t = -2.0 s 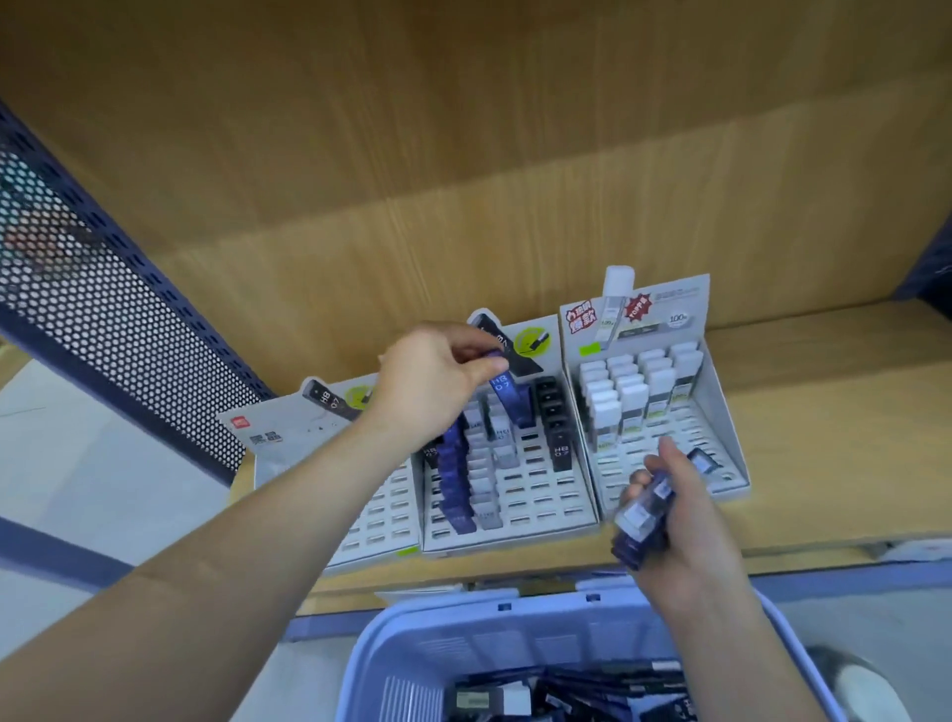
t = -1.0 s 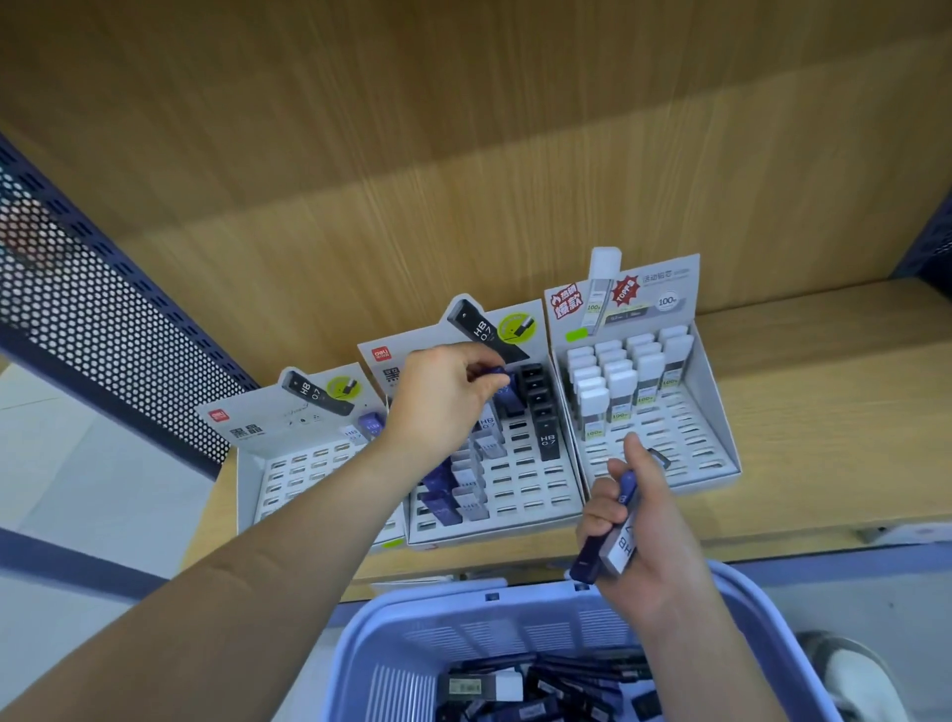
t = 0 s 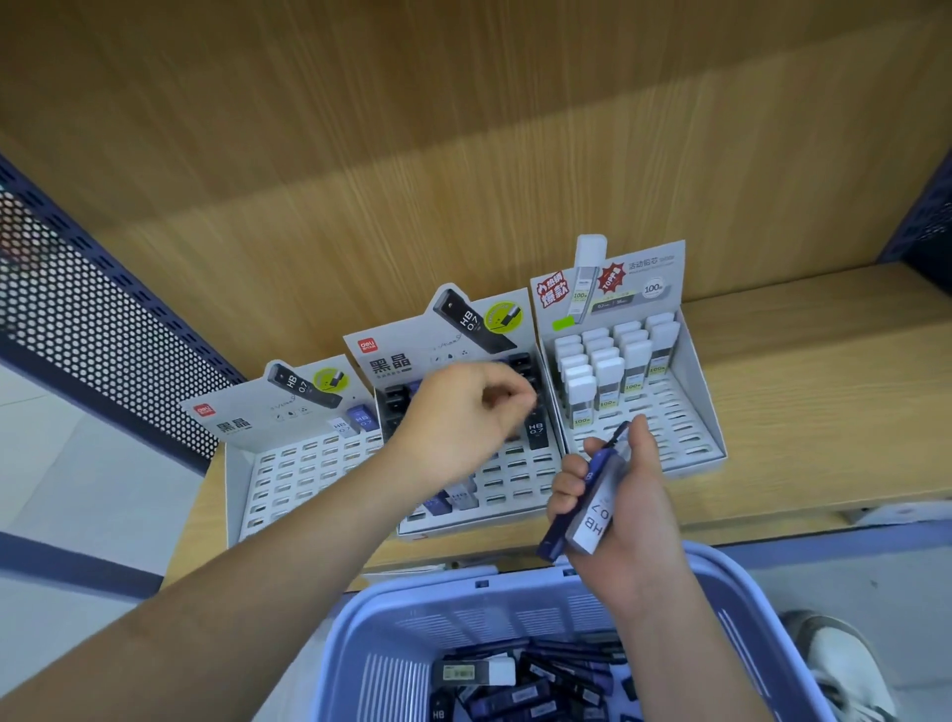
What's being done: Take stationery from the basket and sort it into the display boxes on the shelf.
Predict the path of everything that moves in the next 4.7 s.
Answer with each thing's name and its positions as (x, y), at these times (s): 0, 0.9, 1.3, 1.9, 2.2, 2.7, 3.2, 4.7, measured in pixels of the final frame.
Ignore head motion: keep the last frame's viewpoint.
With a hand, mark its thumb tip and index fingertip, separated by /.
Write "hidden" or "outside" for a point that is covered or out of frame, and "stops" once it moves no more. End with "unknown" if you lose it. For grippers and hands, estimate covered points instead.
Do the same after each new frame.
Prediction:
white pencil lead case: (597, 511) (443, 443) (311, 433) (334, 430) (339, 431) hidden hidden (335, 432)
black pencil lead case: hidden (514, 419) (443, 466) (454, 456) (456, 459) (443, 458) (424, 438) (315, 426)
blue pencil lead case: (573, 506) (513, 541) (460, 572) (466, 563) (470, 569) (476, 564) (478, 546) (478, 465)
white pencil lead case: hidden (538, 449) (474, 487) (480, 475) (486, 479) (485, 473) (497, 449) (502, 523)
left hand: (532, 399)/(538, 404) (430, 436)/(429, 405) (288, 420)/(295, 408) (313, 424)/(318, 414) (313, 419)/(330, 414) (341, 413)/(351, 412) (417, 419)/(418, 409) (296, 423)/(311, 420)
right hand: (632, 413)/(586, 447) (467, 439)/(471, 457) (415, 503)/(389, 492) (416, 473)/(422, 475) (429, 469)/(419, 469) (423, 485)/(409, 471) (432, 453)/(435, 454) (471, 441)/(442, 427)

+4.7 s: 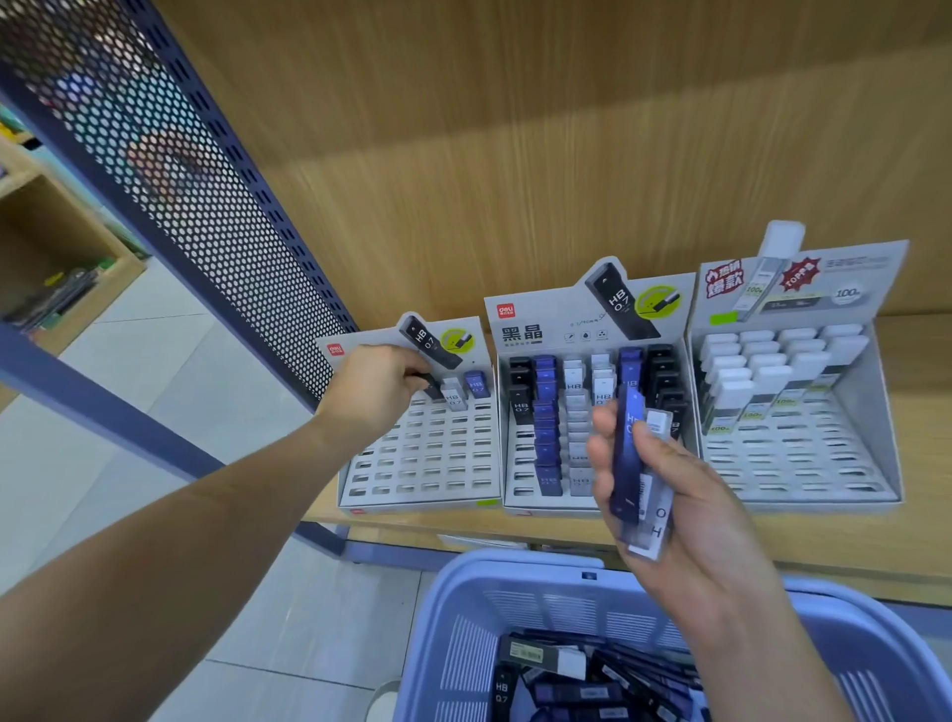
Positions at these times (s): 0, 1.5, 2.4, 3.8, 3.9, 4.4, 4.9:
blue pencil lead case: (628, 454) (646, 470) (674, 366) (684, 391) (702, 394) stops
white pencil lead case: (656, 432) (656, 430) (755, 473) (753, 473) (750, 475) (748, 475) (714, 470)
white pencil lead case: (650, 521) (656, 547) (753, 522) (739, 537) (736, 542) (737, 539) (730, 523)
left hand: (416, 377)/(429, 377) (576, 399)/(590, 381) (617, 341)/(626, 331) (643, 362)/(639, 356) (640, 392)/(626, 391) (595, 370)/(616, 369) (629, 377)/(620, 377)
right hand: (626, 428)/(588, 407) (601, 421)/(597, 409) (776, 430)/(744, 402) (768, 427)/(725, 402) (765, 429)/(725, 403) (760, 429)/(717, 404) (731, 440)/(701, 415)

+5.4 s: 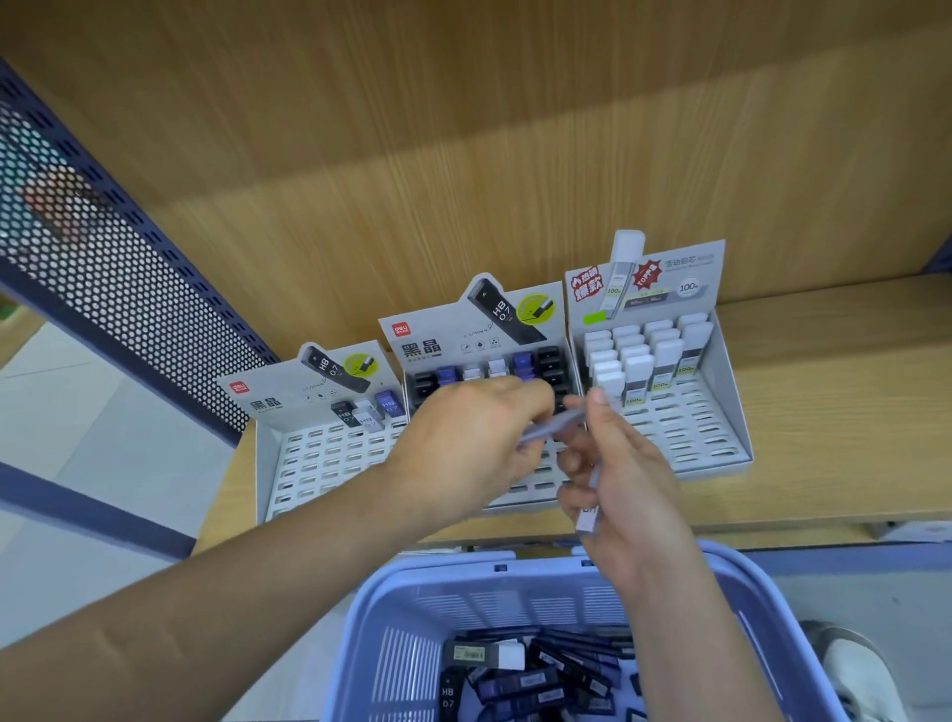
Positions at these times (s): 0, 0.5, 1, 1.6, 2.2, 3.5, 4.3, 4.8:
white pencil lead case: (552, 426) (556, 451) (497, 385) (503, 421) (504, 426) stops
white pencil lead case: (591, 506) (587, 518) (629, 472) (634, 486) (612, 472) (515, 411) (338, 422) (361, 426)
left hand: (535, 428)/(540, 421) (551, 375)/(564, 370) (479, 347)/(477, 338) (498, 397)/(501, 383) (498, 408)/(509, 399) (489, 410)/(488, 393) (314, 409)/(319, 398) (344, 412)/(350, 399)
right hand: (586, 395)/(552, 406) (556, 396)/(523, 401) (614, 409)/(617, 390) (631, 433)/(615, 440) (604, 421)/(583, 409) (539, 420)/(541, 416) (406, 510)/(379, 496) (401, 536)/(375, 491)

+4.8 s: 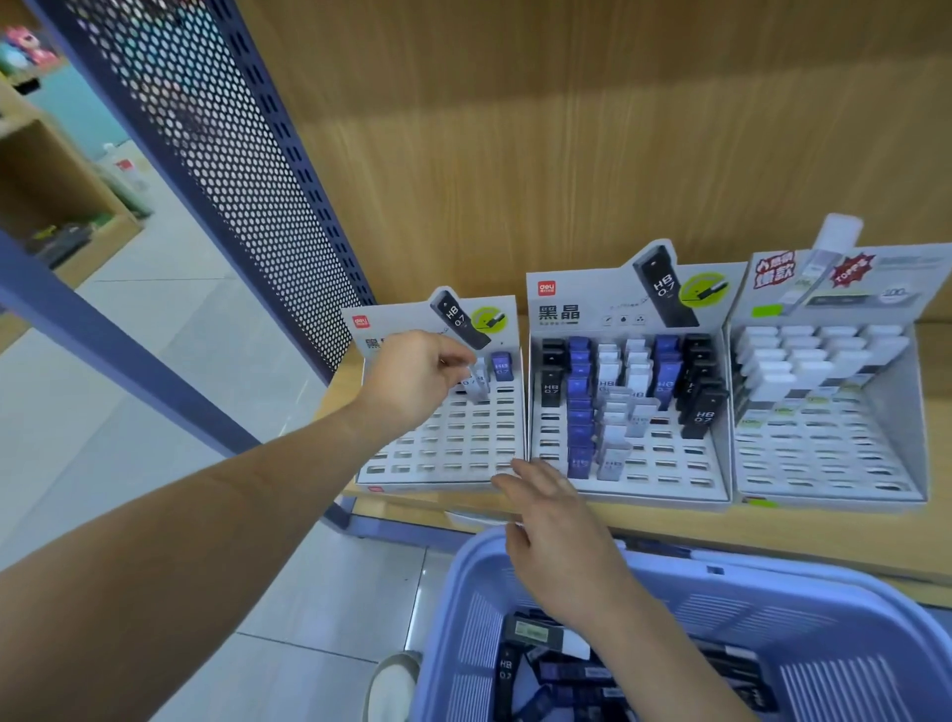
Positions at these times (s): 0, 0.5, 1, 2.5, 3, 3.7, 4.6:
blue pencil lead case: hidden hidden hidden hidden outside (709, 687) outside
blue pencil lead case: hidden hidden hidden hidden hidden outside (740, 650)
blue pencil lead case: hidden hidden hidden hidden (657, 657) (913, 615) (795, 535)
black pencil lead case: hidden hidden hidden hidden (648, 676) (864, 654) (757, 608)
left hand: (465, 365)/(469, 354) (468, 376)/(482, 371) (469, 368)/(480, 367) outside/(579, 707) (605, 670)/(604, 698) (636, 687)/(634, 657) (656, 666)/(636, 636)
right hand: (514, 505)/(487, 453) (511, 511)/(489, 458) (572, 526)/(546, 515) (652, 713)/(650, 655) (621, 703)/outside (752, 653)/(741, 649) (638, 673)/(664, 663)

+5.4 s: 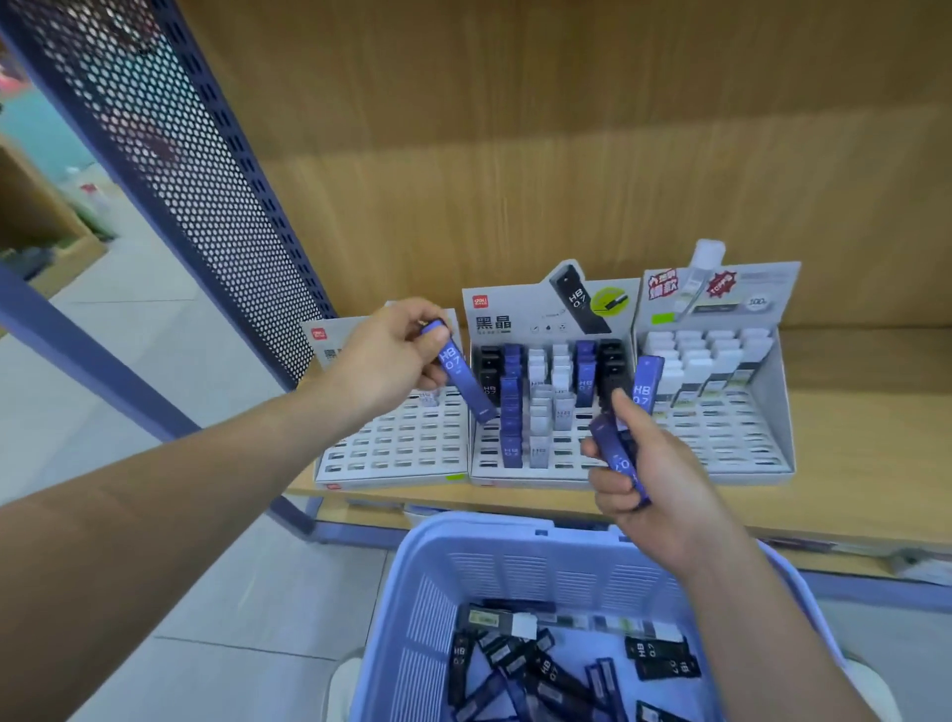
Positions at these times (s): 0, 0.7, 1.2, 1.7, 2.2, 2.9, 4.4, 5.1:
blue pencil lead case: (460, 372) (591, 383) (591, 391) (592, 397) (598, 389) (609, 373) hidden hidden
blue pencil lead case: (619, 462) (673, 453) (674, 458) (666, 453) (654, 438) (591, 426) (448, 375) (449, 383)
blue pencil lead case: (646, 387) (739, 406) (737, 409) (729, 411) (710, 386) (677, 377) (568, 392) (565, 409)
black pencil lead case: (617, 399) (684, 398) (682, 403) (667, 396) (672, 393) (647, 399) (588, 416) (589, 427)
left hand: (438, 332)/(450, 339) (591, 355)/(601, 349) (595, 364)/(603, 357) (596, 374)/(595, 376) (642, 398)/(638, 388) (597, 385)/(589, 388) (442, 361)/(442, 350) (430, 369)/(450, 367)
right hand: (608, 393)/(595, 429) (696, 396)/(670, 411) (692, 400)/(665, 419) (667, 405)/(645, 415) (657, 395)/(650, 410) (591, 399)/(610, 411) (553, 426)/(540, 417) (553, 431)/(533, 420)

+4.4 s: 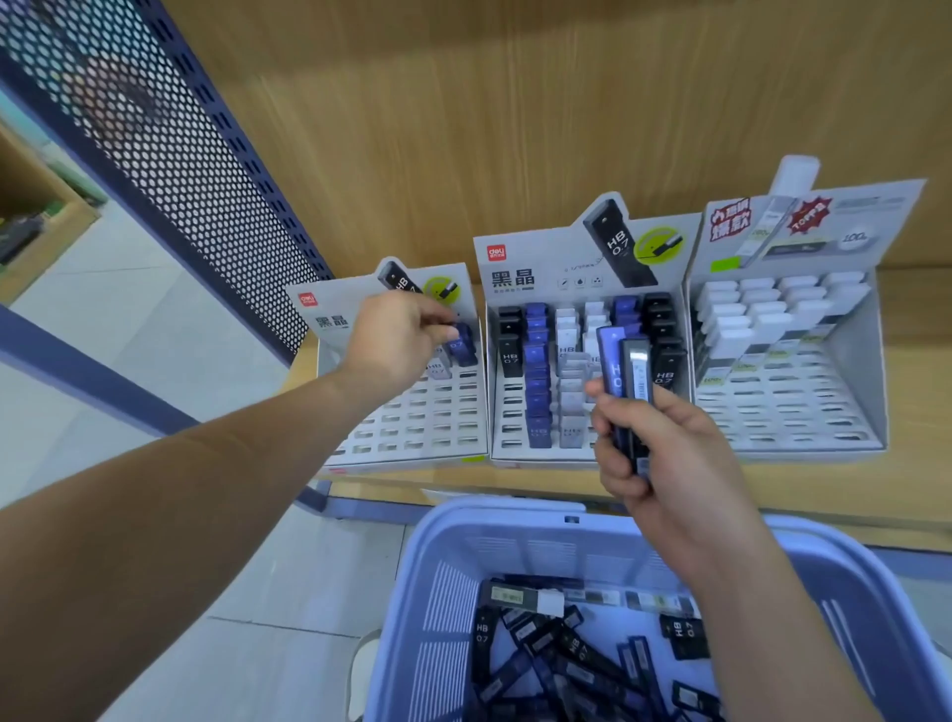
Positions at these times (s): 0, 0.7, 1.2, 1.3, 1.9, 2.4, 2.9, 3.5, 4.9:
blue pencil lead case: (611, 365) (608, 387) (589, 377) (586, 377) (597, 320) (627, 378) (633, 372) (633, 379) (678, 381)
black pencil lead case: (638, 395) (640, 409) (657, 401) (663, 389) (682, 422) (688, 407) (793, 430) (800, 438) (716, 411)
left hand: (452, 327)/(452, 315) (439, 337)/(462, 334) (455, 339)/(466, 332) (475, 324)/(482, 323) (575, 280)/(591, 261) (612, 337)/(630, 312) (612, 331)/(628, 323) (637, 346)/(642, 335) (654, 408)/(663, 389)
right hand: (593, 407)/(575, 396) (593, 413)/(567, 401) (588, 417)/(593, 400) (589, 414)/(602, 402) (666, 380)/(667, 368) (684, 402)/(646, 391) (785, 441)/(759, 410) (783, 447)/(786, 432) (773, 403)/(761, 394)

